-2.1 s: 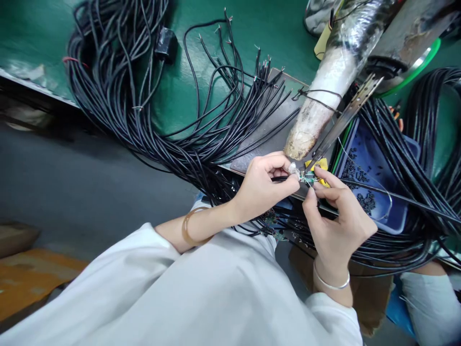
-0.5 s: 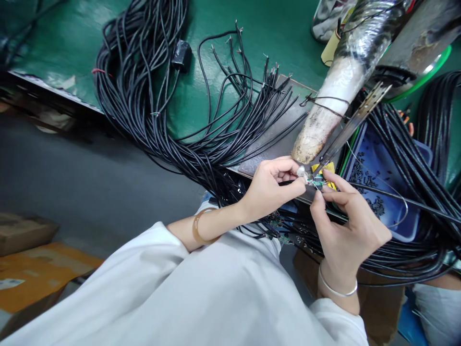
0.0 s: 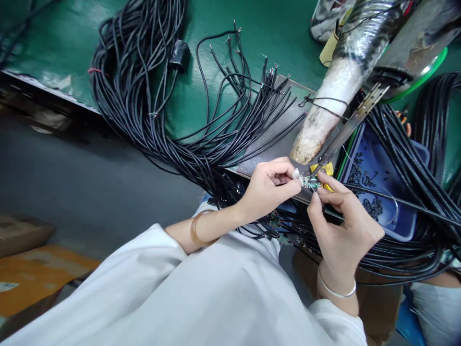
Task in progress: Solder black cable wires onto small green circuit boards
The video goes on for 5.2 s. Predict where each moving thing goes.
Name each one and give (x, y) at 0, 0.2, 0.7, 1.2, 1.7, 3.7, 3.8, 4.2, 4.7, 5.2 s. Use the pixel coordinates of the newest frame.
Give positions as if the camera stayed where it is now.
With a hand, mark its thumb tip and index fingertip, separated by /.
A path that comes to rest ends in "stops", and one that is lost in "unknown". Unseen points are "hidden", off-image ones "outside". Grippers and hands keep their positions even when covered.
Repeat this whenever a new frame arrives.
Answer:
small green circuit board with black cable: (313, 184) (313, 183) (316, 182) (315, 181) (312, 183) (317, 234) (316, 231) (313, 218) (314, 202) (311, 200)
short black cable with box connector: (179, 55) (179, 55) (179, 55) (179, 55) (179, 55) (150, 49) (116, 69) (206, 162) (227, 177) (227, 177)
thin silver solder wire: (396, 204) (396, 203) (404, 203) (403, 204) (400, 204) (370, 178) (377, 185) (412, 222) (403, 215) (401, 209)
left hand: (301, 184)/(294, 188) (303, 185)/(297, 187) (306, 184)/(300, 185) (306, 183)/(300, 184) (301, 185)/(297, 186) (127, 71)/(132, 79) (63, 29)/(71, 38) (277, 214)/(286, 217) (304, 201)/(301, 206) (306, 201)/(298, 208)
right hand: (313, 196)/(316, 200) (315, 195)/(316, 200) (317, 193)/(318, 195) (316, 195)/(318, 198) (315, 197)/(317, 201) (323, 235)/(328, 229) unknown

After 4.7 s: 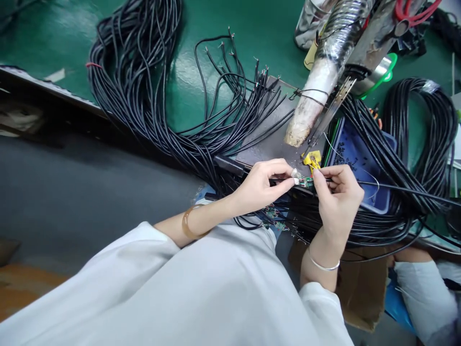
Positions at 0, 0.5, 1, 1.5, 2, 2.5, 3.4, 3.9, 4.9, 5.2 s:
small green circuit board with black cable: (306, 182) (304, 180) (304, 180) (304, 179) (304, 167) (306, 162) (307, 163) stops
thin silver solder wire: (376, 182) (375, 178) (375, 177) (378, 178) (392, 181) (367, 171) (367, 169) (363, 170) (366, 168) (362, 170)
left hand: (298, 180)/(296, 186) (300, 180)/(293, 188) (300, 181)/(296, 186) (296, 181)/(293, 186) (294, 171)/(288, 175) (297, 164)/(294, 169) (299, 165)/(294, 170) (298, 167)/(293, 172) (300, 168)/(297, 169) (299, 169)/(296, 170)
right hand: (314, 171)/(317, 176) (311, 169)/(313, 175) (311, 169)/(313, 175) (310, 169)/(312, 174) (331, 187)/(343, 178) (305, 178)/(309, 179) stops

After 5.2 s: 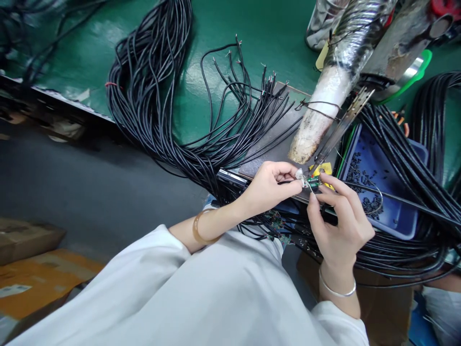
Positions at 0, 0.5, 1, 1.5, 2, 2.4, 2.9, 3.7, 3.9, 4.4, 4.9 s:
small green circuit board with black cable: (313, 184) (313, 183) (313, 182) (309, 196) (312, 219) (311, 205) (313, 196) (313, 198) stops
thin silver solder wire: (380, 194) (381, 194) (386, 195) (384, 202) (378, 210) (374, 216) (373, 179) (375, 178) (370, 181) (344, 200) (344, 200)
left hand: (305, 186)/(302, 187) (306, 187)/(303, 188) (304, 186)/(298, 188) (307, 198)/(294, 199) (298, 233)/(283, 233) (301, 216)/(289, 217) (300, 207)/(294, 210) (297, 206)/(287, 216) (302, 205)/(294, 213) (303, 207)/(288, 217) (299, 209)/(286, 212)
right hand: (312, 198)/(313, 199) (311, 197)/(314, 200) (311, 198)/(314, 202) (310, 206)/(315, 209) unknown

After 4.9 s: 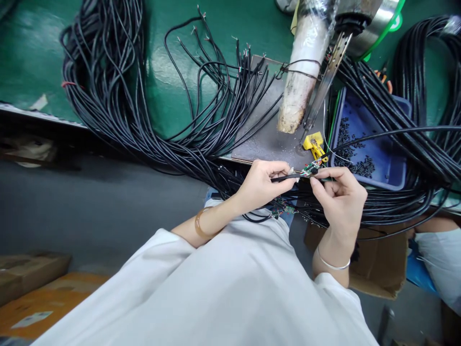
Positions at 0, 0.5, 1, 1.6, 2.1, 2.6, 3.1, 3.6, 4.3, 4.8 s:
small green circuit board with black cable: (312, 168) (312, 169) (311, 165) (310, 165) (310, 164) (311, 166) (311, 180) (309, 173) (305, 155) (306, 150)
left hand: (297, 180)/(285, 186) (299, 182)/(288, 190) (303, 174)/(288, 194) (303, 174)/(288, 194) (301, 173)/(288, 194) (304, 178)/(288, 197) (306, 188)/(296, 199) (300, 173)/(286, 183) (307, 151)/(290, 159) (303, 147)/(292, 153)
right hand: (312, 180)/(315, 178) (307, 180)/(312, 182) (308, 182)/(316, 183) (303, 183)/(306, 186) (305, 181)/(309, 187) (304, 181)/(303, 182) (315, 180)/(311, 169) (361, 187)/(373, 169) (312, 165)/(317, 164) (312, 158)/(315, 157)

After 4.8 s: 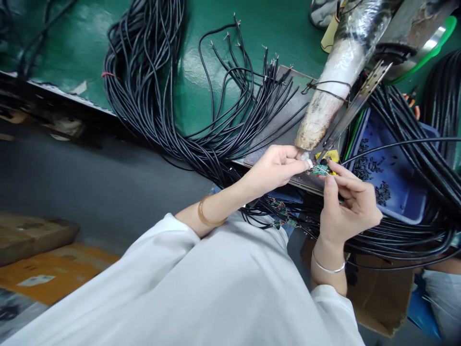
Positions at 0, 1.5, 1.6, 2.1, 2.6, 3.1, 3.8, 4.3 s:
left hand: (318, 165)/(305, 169) (309, 173)/(304, 177) (313, 175)/(307, 178) (314, 172)/(305, 177) (315, 168)/(305, 177) (310, 168)/(299, 181) (311, 169)/(301, 178) (307, 173)/(298, 181)
right hand: (326, 178)/(329, 177) (321, 179)/(323, 177) (322, 179)/(323, 177) (322, 176)/(323, 173) (322, 175)/(325, 173) (319, 179)/(322, 177) (323, 180)/(326, 179) (365, 201)/(376, 200)

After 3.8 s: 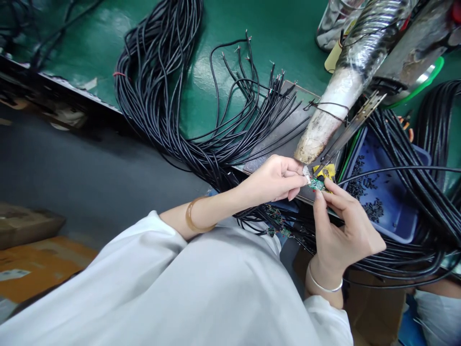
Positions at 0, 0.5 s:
right hand: (318, 193)/(321, 193) (358, 218)/(368, 218)

